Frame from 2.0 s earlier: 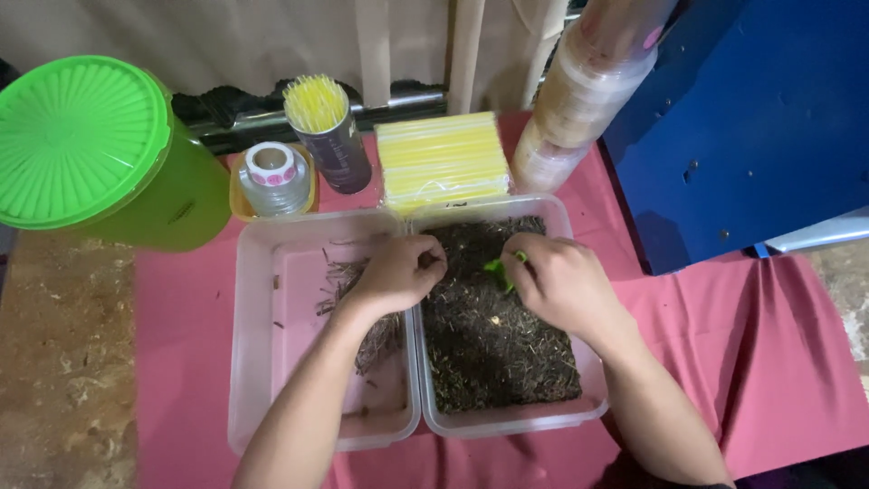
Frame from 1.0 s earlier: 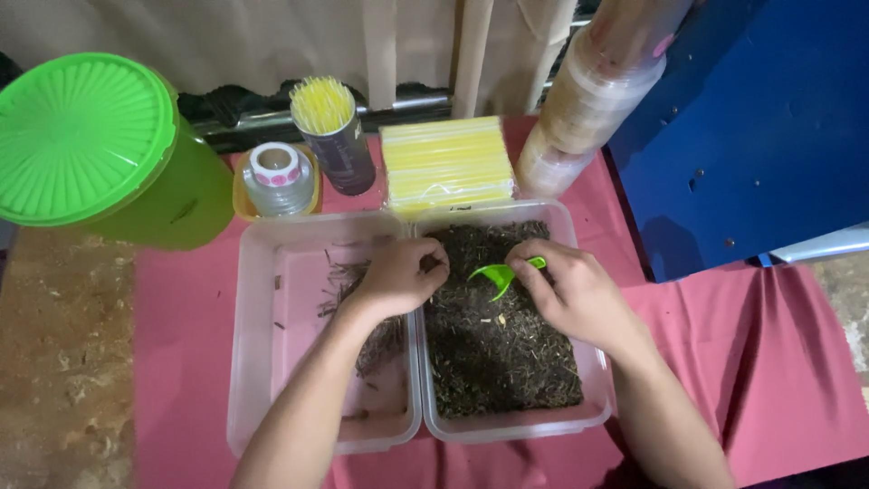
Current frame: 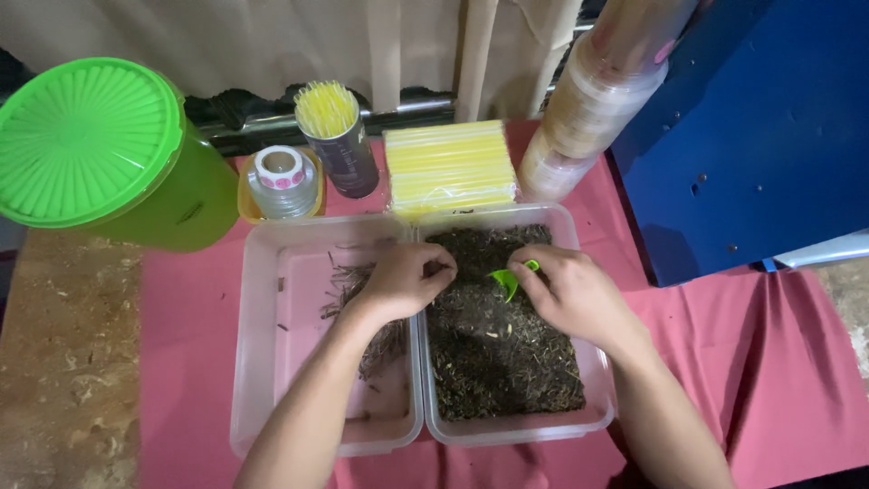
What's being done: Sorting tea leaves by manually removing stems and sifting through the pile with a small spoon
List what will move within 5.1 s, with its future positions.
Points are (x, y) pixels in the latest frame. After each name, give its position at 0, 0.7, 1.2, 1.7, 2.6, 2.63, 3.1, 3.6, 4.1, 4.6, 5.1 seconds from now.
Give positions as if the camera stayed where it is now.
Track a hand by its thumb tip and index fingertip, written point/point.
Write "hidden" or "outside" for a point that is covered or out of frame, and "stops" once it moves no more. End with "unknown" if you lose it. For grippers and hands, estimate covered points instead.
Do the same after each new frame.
small green plastic spoon: (509, 278) (513, 266) (507, 275) (481, 291) (499, 273) (492, 277) (471, 315) (494, 298) (505, 283) (517, 257) (501, 250)
left hand: (451, 268)/(453, 265) (450, 288)/(451, 288) (438, 328)/(429, 321) (453, 283)/(453, 288) (445, 281)/(449, 275) (445, 279)/(449, 275) (443, 270)/(445, 265) (440, 271)/(445, 268) (435, 274)/(440, 268) (386, 324)/(381, 331) (436, 297)/(437, 289)
right hand: (517, 268)/(509, 268) (524, 269)/(518, 263) (522, 274)/(514, 268) (495, 279)/(486, 277) (516, 266)/(509, 258) (511, 268)/(502, 261) (492, 303)/(479, 298) (514, 286)/(505, 281) (520, 270)/(516, 265) (536, 248)/(531, 241) (516, 245)/(508, 241)

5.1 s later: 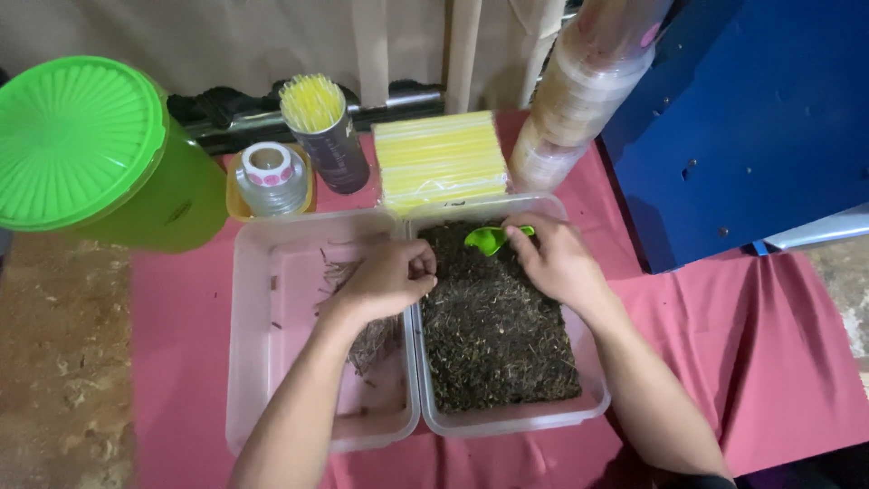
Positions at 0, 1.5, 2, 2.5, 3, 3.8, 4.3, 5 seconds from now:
small green plastic spoon: (493, 239) (520, 266) (511, 254) (523, 279) (530, 250) (527, 293) (492, 264) (498, 255)
left hand: (430, 288)/(431, 280) (437, 276)/(440, 270) (437, 272)/(441, 267) (435, 271)/(441, 266) (438, 272)/(439, 268) (434, 277)/(441, 269) (438, 275)/(443, 267) (437, 287)/(441, 273)
right hand: (508, 234)/(500, 230) (530, 242)/(540, 251) (525, 243)/(523, 242) (518, 257)/(520, 264) (538, 252)/(537, 252) (514, 280)/(524, 302) (506, 261)/(498, 252) (512, 258)/(506, 254)

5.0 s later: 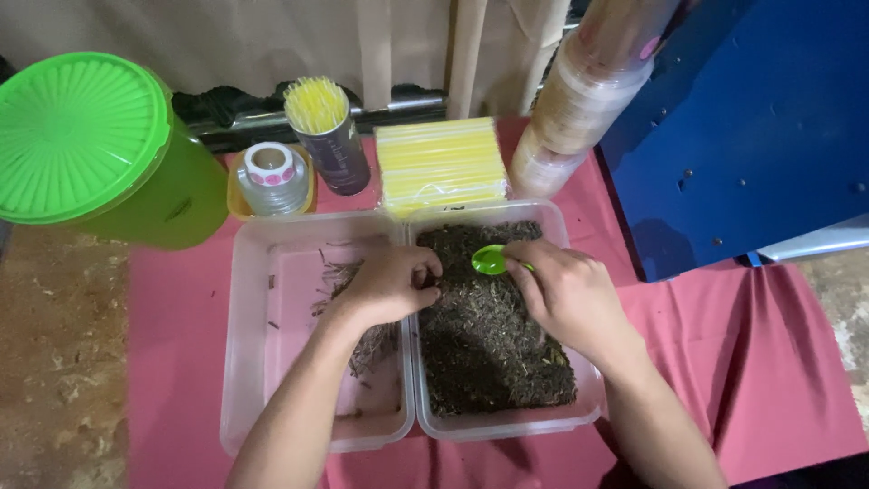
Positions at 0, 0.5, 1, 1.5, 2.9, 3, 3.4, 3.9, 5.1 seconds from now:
small green plastic spoon: (496, 259) (490, 260) (509, 277) (511, 250) (491, 253) (493, 252) (503, 241) (505, 251) (473, 253)
left hand: (434, 289)/(439, 275) (434, 280)/(439, 275) (438, 286)/(436, 282) (441, 286)/(439, 279) (441, 278)/(439, 272) (440, 280)/(438, 275) (433, 281)/(437, 275) (429, 281)/(432, 277) (428, 261)/(434, 262)
right hand: (509, 262)/(503, 258) (510, 262)/(497, 260) (518, 258)/(516, 260) (524, 250)/(521, 242) (519, 249)/(502, 243) (521, 248)/(503, 242) (518, 239)/(510, 235) (523, 242)/(514, 239) (498, 254)/(479, 245)

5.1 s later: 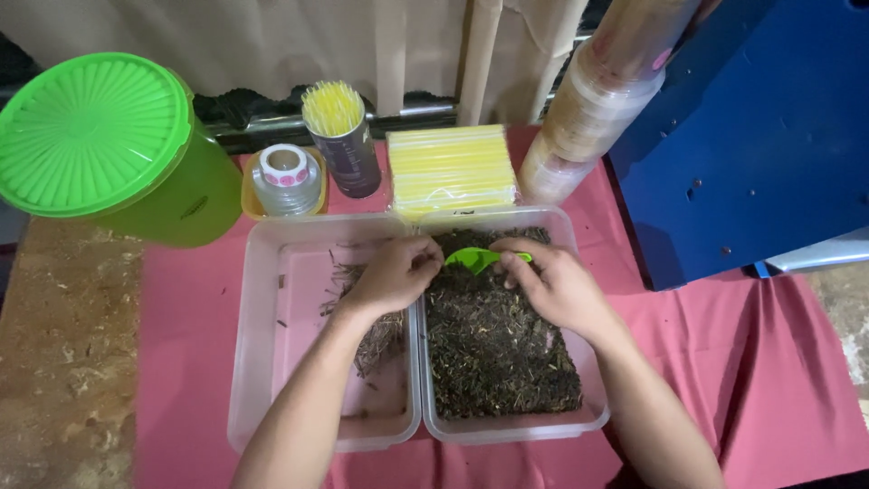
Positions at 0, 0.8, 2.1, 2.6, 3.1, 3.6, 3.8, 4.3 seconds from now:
left hand: (436, 265)/(442, 266) (450, 278)/(448, 272) (448, 272)/(446, 277) (449, 278)/(451, 272) (450, 275)/(450, 270) (450, 280)/(453, 270) (449, 282)/(452, 273) (449, 273)/(450, 271)

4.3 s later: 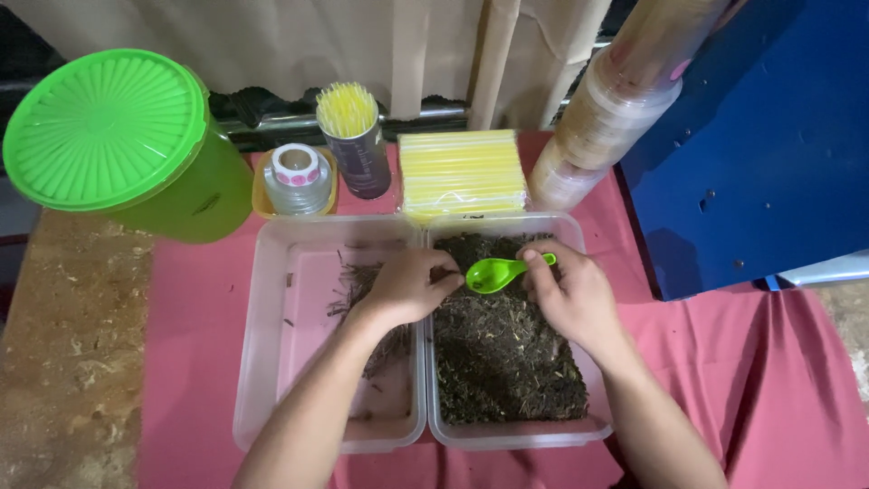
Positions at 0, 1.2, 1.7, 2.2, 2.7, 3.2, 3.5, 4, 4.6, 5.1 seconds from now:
small green plastic spoon: (502, 272) (502, 267) (514, 265) (506, 261) (507, 278) (506, 285) (506, 277) (506, 307) (508, 294) (491, 304)
left hand: (459, 275)/(459, 273) (460, 285)/(460, 281) (455, 278)/(459, 273) (455, 266)/(460, 264) (408, 282)/(411, 283) (443, 307)/(419, 276) (439, 298)/(416, 270) (435, 288)/(424, 261) (455, 253)/(456, 257) (453, 250)/(456, 255)
right hand: (529, 256)/(514, 259) (523, 257)/(511, 258) (538, 258)/(524, 258) (526, 279)/(517, 270) (527, 276)/(518, 272) (530, 281)/(518, 273) (531, 274)/(517, 265) (520, 296)/(512, 296) (529, 277)/(519, 275) (508, 287)/(500, 291)

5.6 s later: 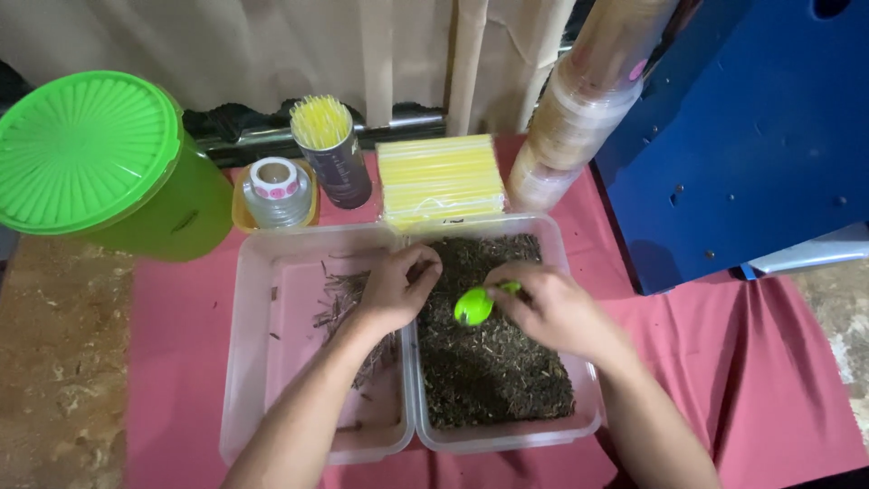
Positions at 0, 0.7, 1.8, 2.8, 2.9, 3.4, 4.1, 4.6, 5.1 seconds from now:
small green plastic spoon: (481, 303) (500, 290) (505, 312) (504, 286) (520, 273) (520, 269) (520, 264) (511, 291) (497, 294)
right hand: (495, 292)/(487, 293) (519, 284)/(505, 285) (510, 289)/(514, 297) (523, 280)/(510, 282) (532, 272)/(528, 267) (500, 283)/(511, 293) (526, 265)/(526, 265) (503, 282)/(508, 292) (517, 295)/(509, 292)

